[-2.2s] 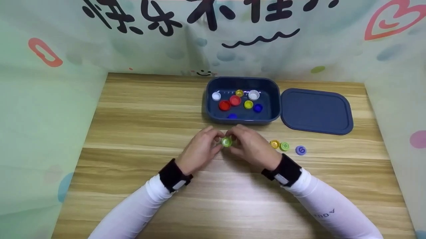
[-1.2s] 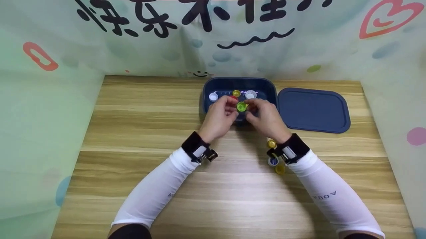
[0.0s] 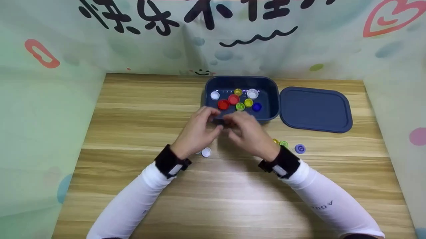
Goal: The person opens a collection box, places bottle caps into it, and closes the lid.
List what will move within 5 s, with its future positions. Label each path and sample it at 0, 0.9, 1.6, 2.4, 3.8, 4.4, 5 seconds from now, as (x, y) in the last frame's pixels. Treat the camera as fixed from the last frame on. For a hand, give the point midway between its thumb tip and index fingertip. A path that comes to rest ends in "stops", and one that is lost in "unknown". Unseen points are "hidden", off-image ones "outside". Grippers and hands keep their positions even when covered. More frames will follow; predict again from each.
plain white bottle cap: (206, 152) (206, 152) (211, 141) (245, 111) (250, 111) stops
left hand: (219, 116) (202, 147) (208, 138) (239, 106) (272, 150) (273, 171) (276, 163)
right hand: (224, 120) (207, 147) (211, 139) (243, 107) (284, 134) (281, 166) (282, 159)

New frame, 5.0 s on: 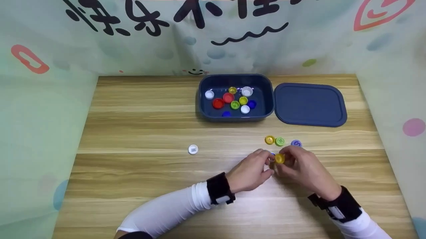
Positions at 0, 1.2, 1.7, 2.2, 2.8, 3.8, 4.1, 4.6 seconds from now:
amber bottle cap: (280, 159) (264, 99) (257, 94) stops
white and blue bottle cap: (272, 156) (272, 156) (272, 156) (272, 156) (272, 156) (271, 155) (269, 147) (259, 128)
left hand: (273, 160) (258, 96) (254, 85) (256, 98) (269, 141) (267, 149) (264, 143) (254, 124)
right hand: (278, 156) (263, 96) (266, 86) (273, 98) (276, 141) (269, 152) (268, 144) (256, 125)

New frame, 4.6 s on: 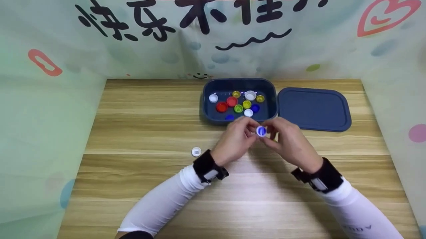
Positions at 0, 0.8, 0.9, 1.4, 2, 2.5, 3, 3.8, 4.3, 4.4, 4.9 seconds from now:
white and blue bottle cap: (262, 131) (228, 93) (226, 90) (222, 93) stops
white cap with printed code: (196, 152) (196, 152) (196, 152) (196, 152) (196, 152) (196, 152) (198, 148) (214, 118) (212, 99) stops
left hand: (257, 127) (223, 90) (221, 88) (215, 93) (199, 129) (193, 147) (195, 145) (208, 115) (207, 104) (207, 105) (224, 115)
right hand: (259, 129) (232, 92) (232, 90) (229, 98) (206, 136) (198, 148) (197, 145) (214, 116) (222, 104) (223, 105) (243, 114)

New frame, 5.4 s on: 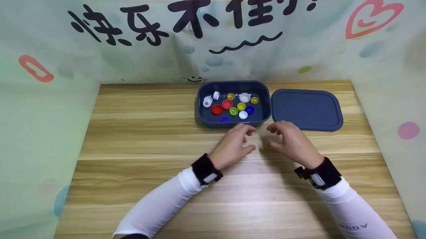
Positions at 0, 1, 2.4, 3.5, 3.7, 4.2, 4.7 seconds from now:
amber bottle cap: hidden (267, 145) (258, 113) stops
light green bottle cap: (278, 146) (278, 146) (278, 146) (277, 146) (276, 146) (274, 143) (263, 128)
left hand: (254, 134) (264, 140) (257, 106) (273, 141) (273, 142) (271, 138) (259, 124)
right hand: (266, 132) (268, 142) (272, 109) (280, 142) (278, 142) (276, 139) (261, 126)

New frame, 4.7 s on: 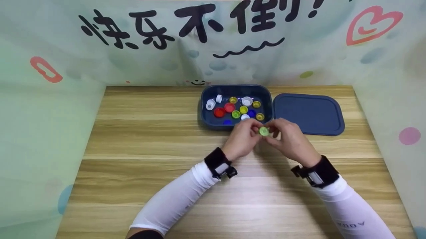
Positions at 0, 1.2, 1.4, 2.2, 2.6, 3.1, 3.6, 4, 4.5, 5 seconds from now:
light green bottle cap: (264, 131) (210, 119) stops
purple bottle cap: (295, 153) (295, 153) (295, 153) (295, 153) (295, 152) (291, 153) (281, 142) (260, 128) (229, 116) (219, 111)
left hand: (261, 127) (211, 106) (224, 111) (276, 136) (289, 144) (287, 148) (279, 137) (257, 123) (228, 108) (216, 107)
right hand: (263, 129) (235, 110) (246, 113) (289, 135) (297, 148) (292, 150) (281, 140) (259, 125) (236, 109) (255, 107)

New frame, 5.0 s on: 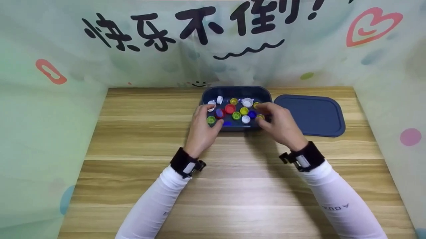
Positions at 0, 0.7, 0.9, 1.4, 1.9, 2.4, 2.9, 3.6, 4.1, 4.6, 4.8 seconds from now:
dark blue box lid: (310, 116) (310, 116) (310, 116) (309, 116) (313, 124) (310, 143) (286, 157) (252, 164) (240, 165) (234, 161) (234, 160)
left hand: (217, 108) (185, 114) (179, 117) unknown
right hand: (255, 109) (308, 106) (324, 106) (345, 114) (348, 123) (344, 138) (319, 147) (286, 152) (275, 155) (271, 156) (271, 157)

